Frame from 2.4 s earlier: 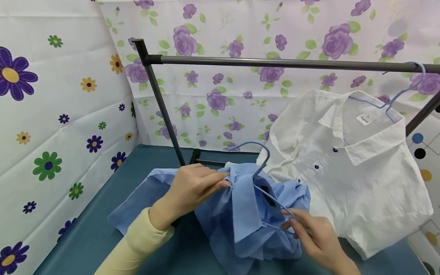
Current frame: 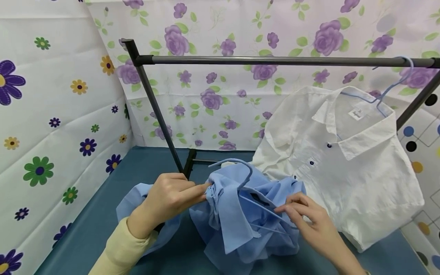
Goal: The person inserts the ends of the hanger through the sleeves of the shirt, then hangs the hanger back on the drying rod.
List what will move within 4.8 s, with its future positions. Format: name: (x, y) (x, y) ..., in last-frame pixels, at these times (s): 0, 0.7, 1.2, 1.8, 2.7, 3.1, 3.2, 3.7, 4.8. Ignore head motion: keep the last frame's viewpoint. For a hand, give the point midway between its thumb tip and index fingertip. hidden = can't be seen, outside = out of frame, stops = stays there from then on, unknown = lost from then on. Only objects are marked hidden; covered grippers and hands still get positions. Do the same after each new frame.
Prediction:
blue clothes hanger: (239, 191) (236, 195) (226, 185) (216, 165) (212, 164) (208, 164) (206, 165) (215, 176) (277, 180)
left hand: (206, 192) (204, 192) (196, 189) (191, 176) (189, 174) (186, 176) (185, 177) (194, 184) (182, 182)
right hand: (277, 209) (274, 213) (281, 207) (297, 193) (308, 190) (303, 194) (297, 195) (292, 197) (304, 201)

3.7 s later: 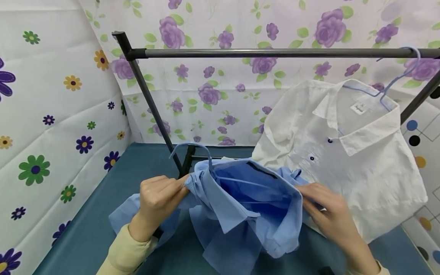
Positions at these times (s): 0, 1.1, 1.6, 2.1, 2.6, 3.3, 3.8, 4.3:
light blue button-up shirt: (232, 212) (235, 214) (238, 214) (240, 222) (238, 224) (239, 224) (248, 197) (245, 198)
blue clothes hanger: (212, 174) (275, 178) (304, 175) (277, 191) (260, 193) (254, 179) (313, 146) (292, 142)
left hand: (191, 183) (178, 181) (149, 165) (191, 194) (181, 204) (166, 179) (200, 190) (209, 186)
right hand: (291, 195) (303, 199) (322, 194) (303, 204) (299, 208) (306, 215) (339, 207) (328, 201)

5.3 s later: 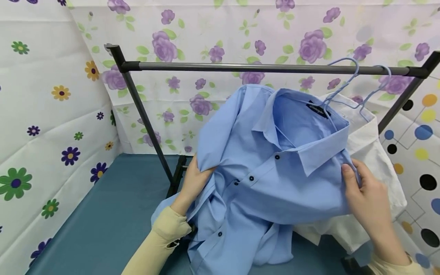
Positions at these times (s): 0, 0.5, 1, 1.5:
light blue button-up shirt: (261, 180) (278, 181) (301, 180) hidden
blue clothes hanger: (324, 105) (339, 108) (369, 111) hidden
left hand: (209, 155) (230, 156) (254, 165) unknown
right hand: (338, 163) (355, 161) (389, 163) unknown

